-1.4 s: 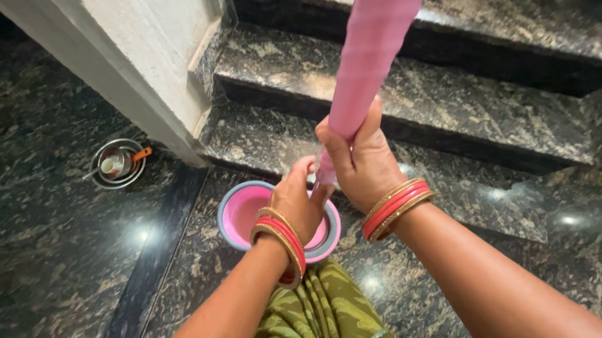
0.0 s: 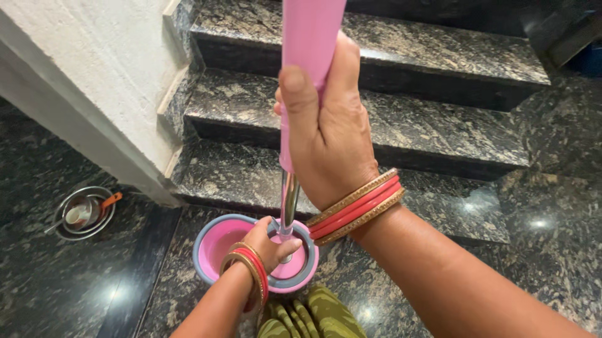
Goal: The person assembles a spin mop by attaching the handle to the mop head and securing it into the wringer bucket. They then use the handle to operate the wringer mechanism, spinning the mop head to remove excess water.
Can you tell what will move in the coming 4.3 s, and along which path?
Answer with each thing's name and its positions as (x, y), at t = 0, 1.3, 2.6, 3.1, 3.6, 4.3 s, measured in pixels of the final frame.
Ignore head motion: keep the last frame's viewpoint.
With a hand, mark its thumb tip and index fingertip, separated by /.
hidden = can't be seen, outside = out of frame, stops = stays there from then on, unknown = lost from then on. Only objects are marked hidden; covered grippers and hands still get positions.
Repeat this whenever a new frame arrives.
pink spin mop with steel handle: (290, 183) (276, 156) (237, 255) outside hidden hidden
left hand: (300, 245)/(273, 216) (297, 222)/(258, 196) (278, 268)/(260, 254) outside outside unknown
right hand: (286, 59)/(302, 41) (248, 133)/(266, 129) (32, 153)/(117, 188) unknown

